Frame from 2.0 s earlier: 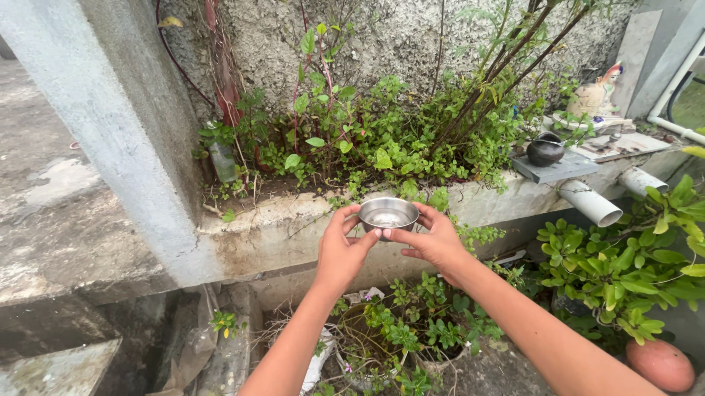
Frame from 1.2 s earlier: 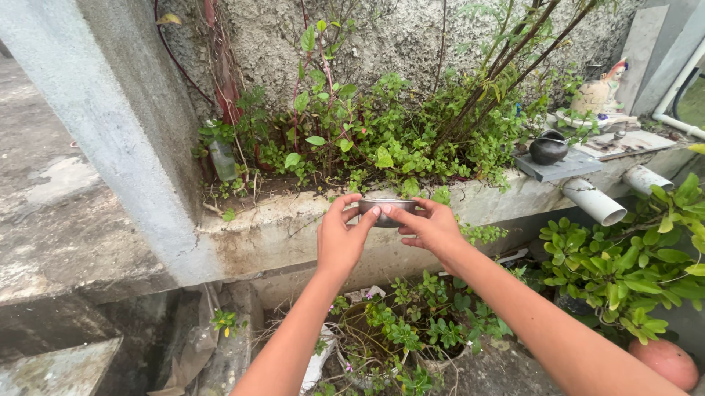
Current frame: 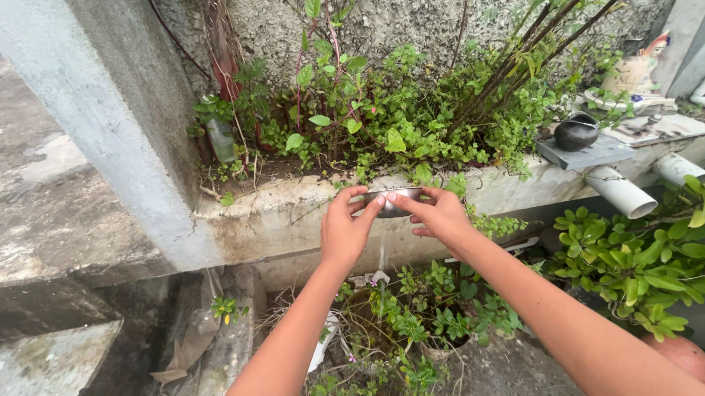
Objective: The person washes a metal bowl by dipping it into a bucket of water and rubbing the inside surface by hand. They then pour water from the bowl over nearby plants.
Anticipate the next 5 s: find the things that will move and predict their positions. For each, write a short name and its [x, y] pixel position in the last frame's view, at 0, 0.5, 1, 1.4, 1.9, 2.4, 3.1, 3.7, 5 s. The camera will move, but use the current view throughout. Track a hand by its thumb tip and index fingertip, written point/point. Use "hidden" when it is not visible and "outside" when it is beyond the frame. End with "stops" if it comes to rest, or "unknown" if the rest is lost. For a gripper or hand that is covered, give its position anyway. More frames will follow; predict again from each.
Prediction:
small stainless steel bowl: [392, 201] [395, 196] [396, 188] [395, 180] [399, 163] [399, 157] [396, 158] [396, 161] [390, 154]
left hand: [381, 200]/[364, 190] [384, 190]/[369, 182] [384, 182]/[368, 174] [385, 174]/[367, 165] [387, 158]/[370, 151] [388, 150]/[368, 145] [385, 154]/[367, 145] [383, 158]/[364, 144] [381, 155]/[360, 145]
right hand: [395, 199]/[406, 200] [399, 190]/[409, 197] [400, 182]/[410, 188] [400, 174]/[409, 181] [406, 155]/[412, 164] [410, 145]/[414, 161] [408, 147]/[410, 158] stops

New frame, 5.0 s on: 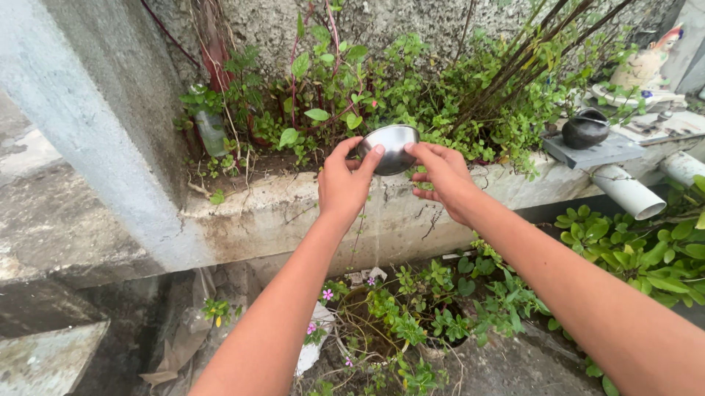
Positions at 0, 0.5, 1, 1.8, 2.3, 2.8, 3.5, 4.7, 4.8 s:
small stainless steel bowl: [390, 150] [388, 146] [386, 145] [389, 152] [387, 153] [388, 161] [386, 196] [407, 301] [407, 306]
left hand: [381, 151]/[358, 140] [385, 165]/[355, 139] [386, 163]/[354, 137] [388, 166]/[358, 147] [386, 164]/[357, 148] [386, 172]/[357, 155] [386, 216]/[363, 176] [378, 304]/[371, 279] [372, 309]/[371, 287]
right hand: [409, 148]/[409, 152] [409, 140]/[409, 149] [407, 138]/[408, 149] [409, 140]/[413, 151] [408, 138]/[414, 154] [409, 143]/[418, 162] [404, 186]/[408, 186] [411, 330]/[424, 286] [413, 334]/[425, 294]

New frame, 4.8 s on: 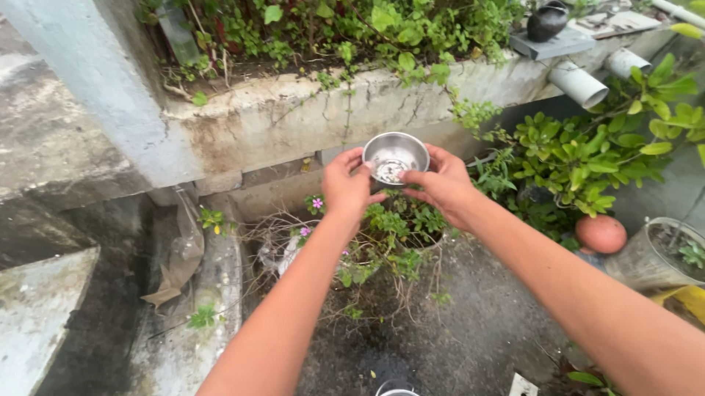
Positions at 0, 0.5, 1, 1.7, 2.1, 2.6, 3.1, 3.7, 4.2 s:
small stainless steel bowl: [395, 160] [404, 201] [413, 231] [413, 310] [420, 356] outside outside outside outside
left hand: [368, 164]/[364, 151] [370, 206]/[371, 193] [379, 242]/[377, 226] [385, 317]/[382, 297] [395, 367]/[392, 345] outside/[411, 392] outside outside outside
right hand: [402, 177]/[409, 151] [417, 223]/[424, 186] [431, 254]/[432, 210] [434, 316]/[431, 292] [445, 359]/[441, 338] outside/[460, 393] outside outside outside

